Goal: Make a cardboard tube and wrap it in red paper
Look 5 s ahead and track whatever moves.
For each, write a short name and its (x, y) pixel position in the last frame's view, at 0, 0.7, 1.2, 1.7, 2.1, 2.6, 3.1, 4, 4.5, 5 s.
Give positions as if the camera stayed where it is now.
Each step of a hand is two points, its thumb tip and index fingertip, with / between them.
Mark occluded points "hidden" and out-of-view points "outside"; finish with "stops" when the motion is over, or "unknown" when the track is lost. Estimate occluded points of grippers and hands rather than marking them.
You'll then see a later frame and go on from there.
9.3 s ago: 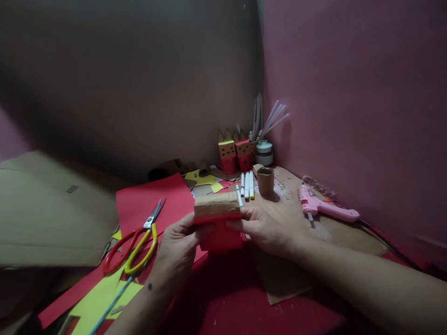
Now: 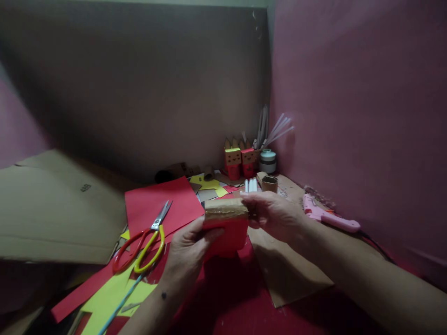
brown cardboard tube: (226, 208) (226, 209) (225, 209) (225, 209) (225, 209) (223, 210) (226, 209) (198, 204) (198, 201) (210, 210)
wide red paper strip: (226, 235) (228, 237) (226, 238) (226, 239) (225, 240) (224, 240) (227, 242) (212, 235) (213, 234) (214, 232)
left hand: (224, 228)/(223, 218) (227, 228)/(226, 216) (226, 226)/(225, 216) (226, 225)/(225, 215) (224, 225)/(224, 217) (223, 224)/(223, 217) (218, 219)/(222, 212) (207, 221)/(198, 207) (204, 218)/(200, 203) (213, 216)/(215, 209)
right hand: (242, 197)/(244, 206) (241, 205)/(244, 211) (241, 207)/(247, 217) (241, 209)/(245, 217) (241, 209)/(243, 219) (239, 211)/(237, 215) (234, 220)/(228, 208) (224, 210)/(217, 211) (220, 236)/(219, 199) (234, 229)/(225, 207)

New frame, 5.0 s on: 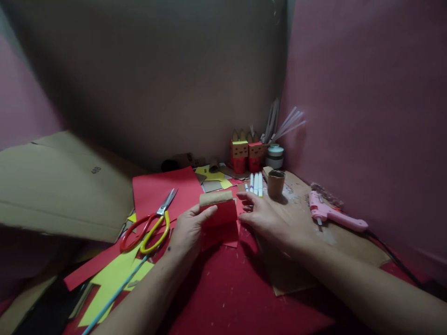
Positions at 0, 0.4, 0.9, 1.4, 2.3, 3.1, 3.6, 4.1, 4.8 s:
brown cardboard tube: (217, 199) (227, 203) (231, 204) (230, 204) (226, 199) (227, 200) (229, 199) (230, 196) (231, 196)
wide red paper strip: (219, 220) (228, 228) (232, 227) (232, 227) (232, 224) (232, 224) stops
left hand: (219, 205)/(220, 198) (230, 213)/(232, 205) (229, 213)/(230, 208) (231, 214)/(231, 207) (228, 211)/(228, 201) (226, 210)/(227, 202) (227, 211)/(224, 218) (226, 211)/(226, 209) (227, 211)/(230, 206)
right hand: (239, 218)/(231, 197) (231, 214)/(227, 212) (230, 217)/(226, 209) (230, 217)/(229, 214) (237, 205)/(236, 208) (235, 210)/(232, 206) (236, 211)/(230, 206) (236, 210)/(230, 202) (237, 207)/(231, 200)

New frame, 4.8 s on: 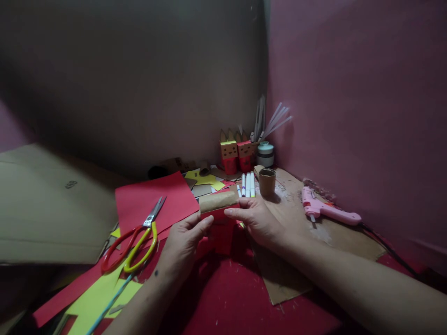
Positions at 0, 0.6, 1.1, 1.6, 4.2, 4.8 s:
brown cardboard tube: (219, 201) (216, 205) (214, 204) (218, 203) (212, 213) (218, 206)
wide red paper strip: (223, 228) (219, 232) (219, 223) (218, 213) (214, 221) (226, 218)
left hand: (215, 217)/(219, 211) (215, 217)/(221, 211) (214, 215)/(221, 216) (213, 223)/(215, 221) (208, 218)/(203, 226) (208, 220)/(206, 209)
right hand: (225, 212)/(219, 205) (222, 218)/(215, 208) (222, 218)/(215, 213) (224, 211)/(217, 203) (225, 227)/(219, 222) (234, 212)/(244, 207)

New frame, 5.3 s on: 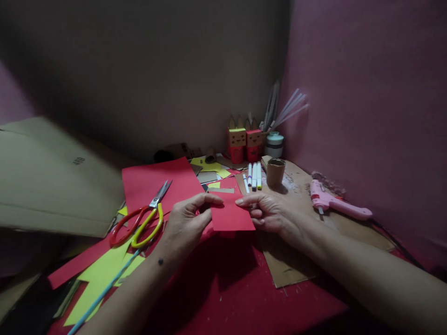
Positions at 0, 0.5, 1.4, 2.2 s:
brown cardboard tube: (220, 197) (213, 204) (221, 210) (226, 206)
wide red paper strip: (231, 211) (215, 203) (221, 208) (226, 205)
left hand: (211, 213)/(224, 205) (209, 202)/(206, 192) (219, 206)/(212, 198) (220, 202)/(219, 193)
right hand: (238, 205)/(249, 200) (234, 200)/(236, 182) (231, 208)/(223, 193) (232, 196)/(225, 189)

